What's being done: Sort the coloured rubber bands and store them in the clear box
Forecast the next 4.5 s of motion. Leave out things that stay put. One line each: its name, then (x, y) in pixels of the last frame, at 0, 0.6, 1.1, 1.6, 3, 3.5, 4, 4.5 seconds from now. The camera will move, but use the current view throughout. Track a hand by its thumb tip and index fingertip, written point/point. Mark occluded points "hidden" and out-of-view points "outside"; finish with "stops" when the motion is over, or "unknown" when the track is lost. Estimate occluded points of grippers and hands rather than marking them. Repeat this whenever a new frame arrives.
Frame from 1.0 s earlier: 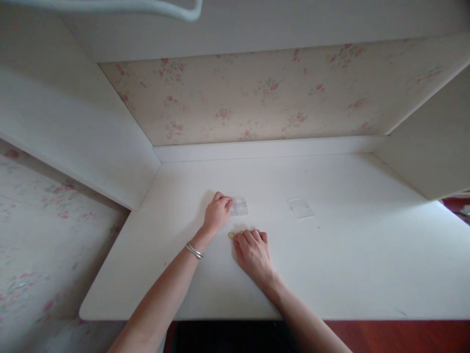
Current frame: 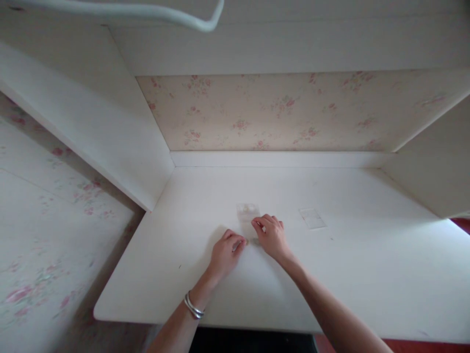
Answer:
left hand: (244, 241)/(247, 243) (242, 246)/(246, 245) (246, 248)/(246, 245) (243, 241)/(245, 242) (229, 231)/(231, 231) (230, 234)/(234, 235) (237, 245)/(241, 246) (243, 248)/(247, 246)
right hand: (254, 223)/(252, 224) (249, 207)/(247, 210) (280, 232)/(276, 233) (288, 240)/(284, 241) (250, 253)/(246, 251) (249, 240)/(247, 244) (247, 206)/(245, 209) (277, 219)/(274, 221)

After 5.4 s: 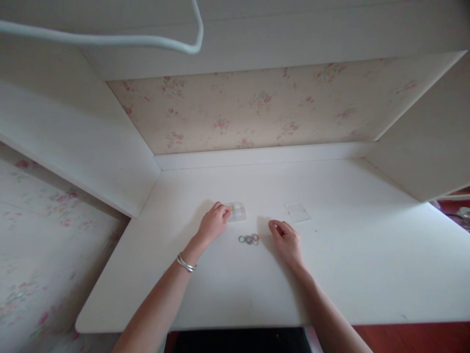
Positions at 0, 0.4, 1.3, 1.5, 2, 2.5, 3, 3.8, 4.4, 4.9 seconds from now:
left hand: (229, 212)/(230, 214) (226, 211)/(229, 213) (224, 239)/(227, 241) (223, 239)/(227, 242) (223, 241)/(227, 244) (236, 247)/(239, 244) (237, 238)/(239, 241) (237, 203)/(238, 203) (223, 235)/(225, 236) (219, 236)/(222, 235)
right hand: (272, 223)/(268, 225) (271, 224)/(268, 225) (242, 242)/(240, 245) (243, 233)/(241, 235) (238, 206)/(237, 208) (265, 225)/(262, 225) (271, 226)/(267, 226) (274, 226)/(269, 226) (242, 242)/(244, 247) (239, 220)/(237, 222)

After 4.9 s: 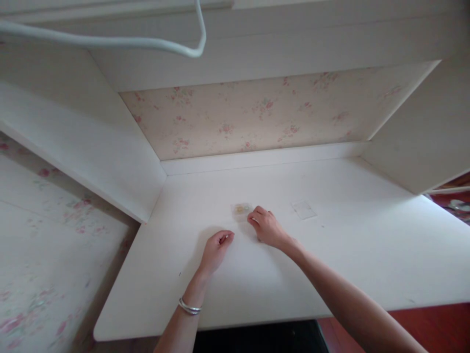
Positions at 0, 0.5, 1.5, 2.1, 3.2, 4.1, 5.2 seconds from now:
left hand: (233, 235)/(234, 235) (236, 244)/(238, 245) (264, 240)/(266, 241) (244, 224)/(246, 223) (238, 234)/(241, 234) (238, 240)/(242, 241) (258, 249)/(261, 251)
right hand: (250, 219)/(248, 221) (257, 208)/(254, 210) (282, 230)/(278, 230) (268, 246)/(263, 245) (263, 244)/(260, 245) (243, 217)/(241, 218) (281, 236)/(276, 237)

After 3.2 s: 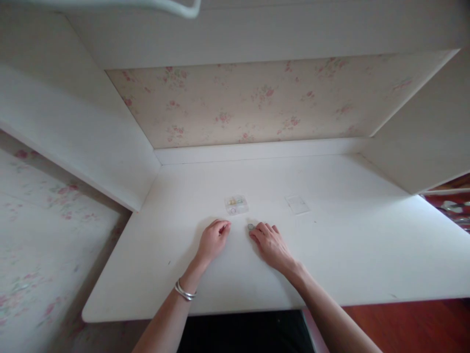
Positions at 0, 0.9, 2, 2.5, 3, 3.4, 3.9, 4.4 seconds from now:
left hand: (229, 226)/(232, 226) (229, 231)/(233, 233) (248, 242)/(251, 243) (234, 211)/(234, 212) (229, 225)/(231, 225) (230, 244)/(233, 245) (228, 241)/(232, 243) (233, 243)/(236, 244)
right hand: (254, 236)/(251, 238) (236, 209)/(234, 210) (272, 230)/(267, 230) (274, 230)/(269, 230) (260, 233)/(257, 231) (251, 228)/(251, 231) (239, 213)/(239, 214) (255, 203)/(254, 204)

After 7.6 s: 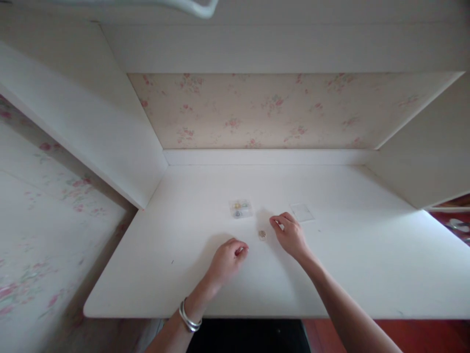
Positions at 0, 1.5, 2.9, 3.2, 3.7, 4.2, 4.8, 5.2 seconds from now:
left hand: (247, 249)/(249, 250) (252, 210)/(250, 212) (249, 258)/(253, 259) (256, 252)/(258, 255) (269, 238)/(268, 237) (273, 239)/(268, 238) (263, 234)/(263, 233) (254, 226)/(254, 226)
right hand: (273, 220)/(269, 221) (272, 240)/(265, 234) (257, 225)/(253, 224) (281, 226)/(276, 225) (285, 228)/(280, 228) (284, 228)/(279, 228) (279, 235)/(273, 233) (270, 241)/(264, 238)

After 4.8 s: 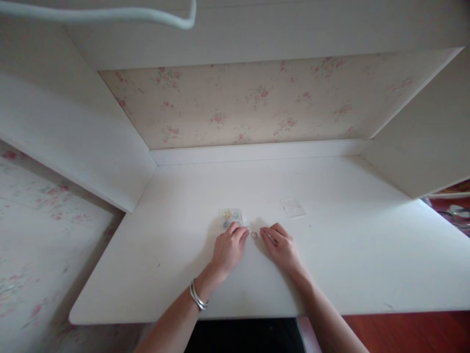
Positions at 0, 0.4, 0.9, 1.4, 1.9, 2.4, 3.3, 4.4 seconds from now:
orange rubber band: (254, 235) (253, 235) (252, 235) (234, 226) hidden hidden hidden hidden
orange rubber band: hidden hidden hidden hidden (251, 236) (247, 231) (239, 223) hidden
left hand: (248, 234)/(249, 233) (240, 226)/(241, 226) (234, 243)/(237, 245) (234, 260)/(239, 263) (242, 254)/(245, 258) (254, 237)/(254, 238) (237, 222)/(239, 222) (219, 228)/(220, 222)
right hand: (264, 234)/(260, 231) (257, 240)/(252, 237) (258, 238)/(252, 237) (240, 227)/(237, 226) (265, 226)/(263, 225) (268, 228)/(265, 226) (256, 237)/(253, 240) (243, 227)/(240, 228)

